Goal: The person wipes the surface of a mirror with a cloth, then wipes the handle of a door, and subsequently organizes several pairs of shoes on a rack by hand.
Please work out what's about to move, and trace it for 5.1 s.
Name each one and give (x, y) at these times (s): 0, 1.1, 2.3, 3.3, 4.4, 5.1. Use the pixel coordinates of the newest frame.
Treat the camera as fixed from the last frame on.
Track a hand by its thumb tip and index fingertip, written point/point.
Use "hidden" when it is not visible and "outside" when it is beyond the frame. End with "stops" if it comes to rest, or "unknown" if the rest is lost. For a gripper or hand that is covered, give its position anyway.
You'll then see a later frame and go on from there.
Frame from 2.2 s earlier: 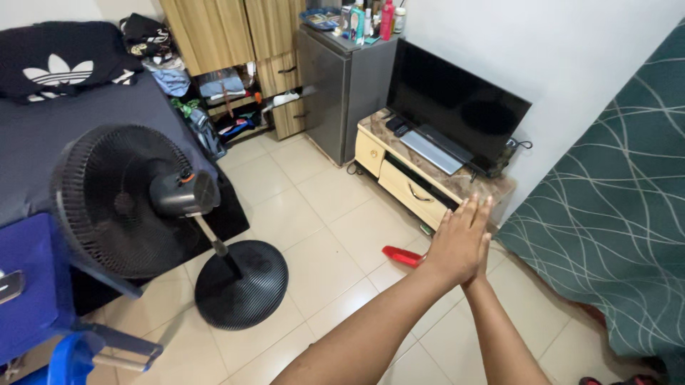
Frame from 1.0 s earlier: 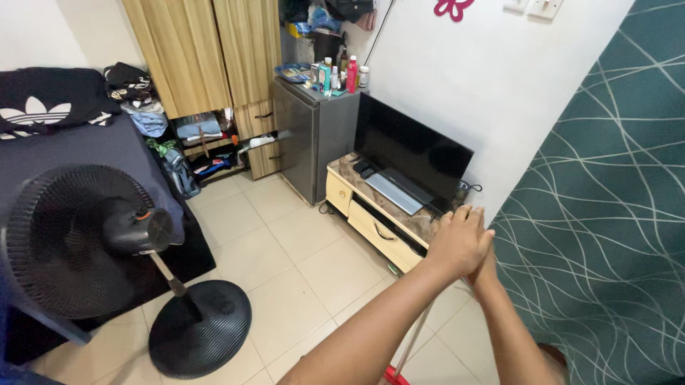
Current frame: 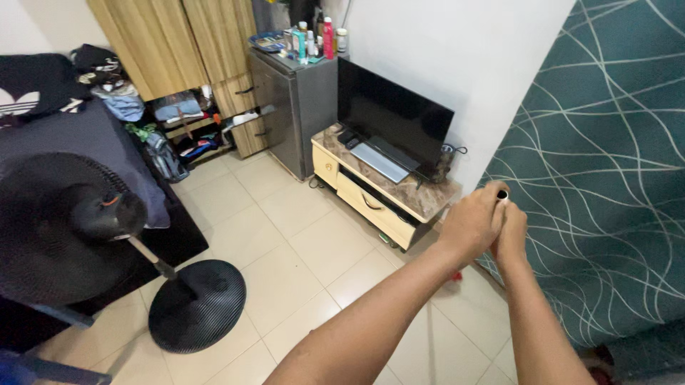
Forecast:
red broom with metal handle: (457, 275) (491, 249) (539, 279) (517, 255) (491, 231) (473, 225)
left hand: (504, 202)/(503, 190) (525, 263)/(524, 259) (562, 310)/(570, 302) (531, 276)/(538, 263) (510, 259)/(517, 246) (554, 195)/(557, 185)
right hand: (489, 209)/(490, 218) (518, 260)/(520, 266) (558, 300)/(564, 308) (530, 282)/(527, 274) (503, 251)/(497, 252) (535, 217)/(531, 218)

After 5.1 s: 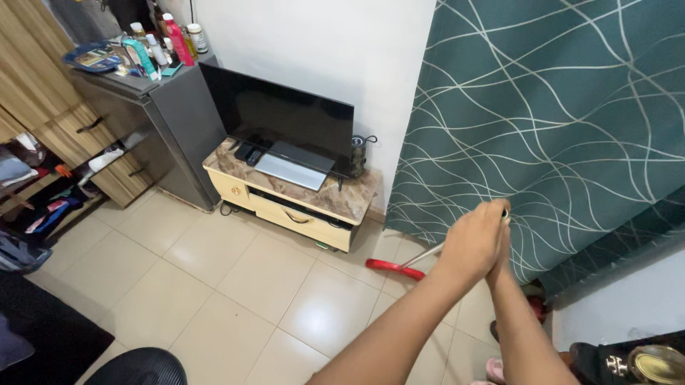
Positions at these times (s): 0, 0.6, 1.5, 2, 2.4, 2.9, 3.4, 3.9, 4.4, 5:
red broom with metal handle: (422, 256) (415, 232) (480, 255) (502, 286) (455, 312) (468, 368) (421, 274) (429, 324) outside outside
left hand: (506, 222)/(505, 206) (459, 244)/(457, 237) (522, 278)/(522, 268) (572, 312)/(577, 301) (589, 292)/(592, 270) (585, 253)/(572, 235) (497, 298)/(495, 282) (529, 332)/(530, 319) (628, 328)/(599, 303) (601, 361)/(605, 350)
right hand: (476, 218)/(471, 218) (449, 230)/(430, 236) (495, 276)/(500, 268) (536, 295)/(532, 291) (528, 275)/(534, 276) (511, 244)/(518, 235) (474, 264)/(462, 260) (494, 276)/(481, 272) (504, 281)/(505, 262) (529, 312)/(535, 312)

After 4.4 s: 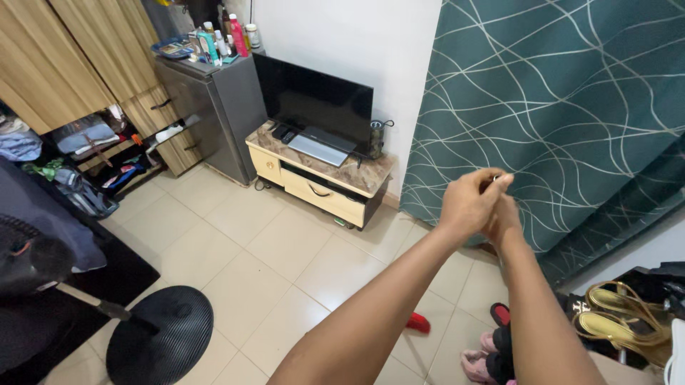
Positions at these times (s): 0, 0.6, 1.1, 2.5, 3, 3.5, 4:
red broom with metal handle: (417, 321) (476, 281) (454, 267) (380, 321) outside outside (377, 307)
left hand: (510, 178)/(504, 176) (504, 218)/(513, 217) (479, 267)/(487, 264) (398, 314)/(418, 314) (429, 310)/(442, 309) (450, 355)/(458, 327) (437, 232)/(454, 207)
right hand: (470, 209)/(472, 195) (486, 231)/(492, 233) (492, 291)/(480, 289) (438, 319)/(432, 319) (444, 315)/(452, 301) (472, 317)/(468, 320) (425, 248)/(446, 231)

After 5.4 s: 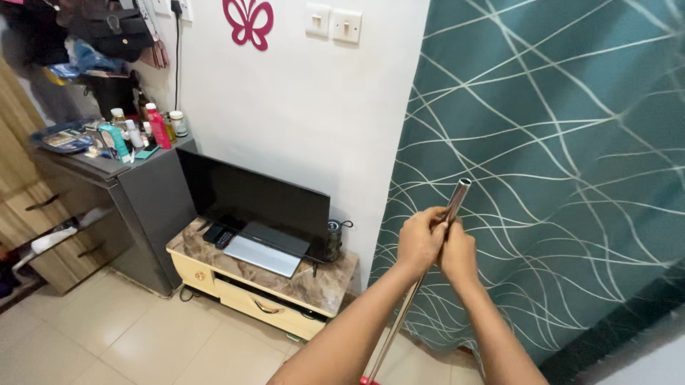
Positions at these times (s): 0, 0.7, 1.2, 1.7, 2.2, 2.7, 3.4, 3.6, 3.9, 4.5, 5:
red broom with metal handle: (407, 303) (392, 248) (404, 225) (403, 221) stops
left hand: (444, 222)/(445, 209) (419, 171)/(430, 140) (411, 177)/(427, 157) (418, 175)/(430, 157) (440, 197)/(452, 180) (487, 250)/(506, 236) outside outside outside outside outside
right hand: (441, 226)/(442, 223) (411, 200)/(423, 196) (405, 194)/(413, 174) (409, 193)/(428, 167) (435, 216)/(458, 187) (479, 262)/(511, 241) outside outside outside outside outside

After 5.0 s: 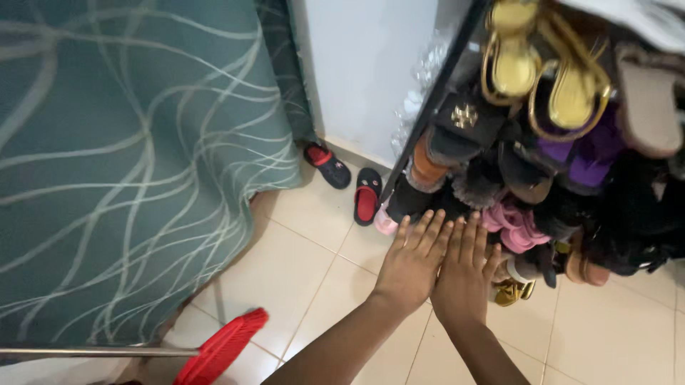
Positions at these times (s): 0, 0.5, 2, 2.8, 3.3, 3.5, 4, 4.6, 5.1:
light pink sneaker: (425, 255) (425, 255) (418, 234) (423, 233) (419, 235) (417, 238) (418, 237) (418, 238) (416, 244)
left hand: (438, 260)/(448, 221) (424, 274)/(429, 250) (411, 254)/(411, 242) (411, 242)/(415, 227) (415, 247)/(416, 229) (413, 249)/(412, 231) (414, 240)/(412, 225) (396, 239)/(390, 226) (411, 247)/(413, 236)
right hand: (443, 259)/(460, 220) (419, 283)/(435, 255) (415, 255)/(421, 245) (418, 234)/(445, 228) (415, 245)/(428, 234) (417, 246)/(425, 238) (423, 239)/(431, 228) (407, 244)/(408, 231) (419, 252)/(423, 242)

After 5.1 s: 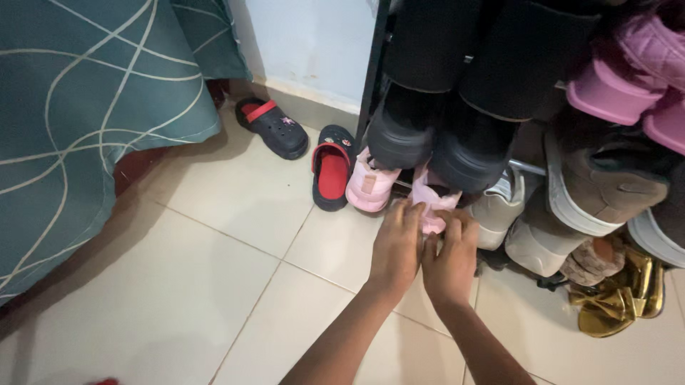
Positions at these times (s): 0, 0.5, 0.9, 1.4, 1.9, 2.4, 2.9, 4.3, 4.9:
light pink sneaker: (432, 199) (446, 209) stops
brown sneaker with white sole: (599, 182) (599, 182) (599, 182) (599, 182) (599, 182) (599, 182) (599, 182) (603, 187) (558, 162)
left hand: (416, 228)/(418, 202) (456, 232)/(466, 194) (492, 227)/(516, 185) (541, 224)/(537, 174) (492, 192)/(480, 155) (415, 189)/(415, 137) (427, 196)/(423, 142) (611, 210)/(581, 155) (551, 198)/(527, 144)
right hand: (434, 235)/(440, 212) (472, 237)/(488, 199) (520, 236)/(536, 204) (570, 228)/(644, 192) (508, 191)/(541, 165) (478, 186)/(502, 163) (461, 202)/(490, 149) (588, 218)/(653, 195) (547, 205)/(586, 179)

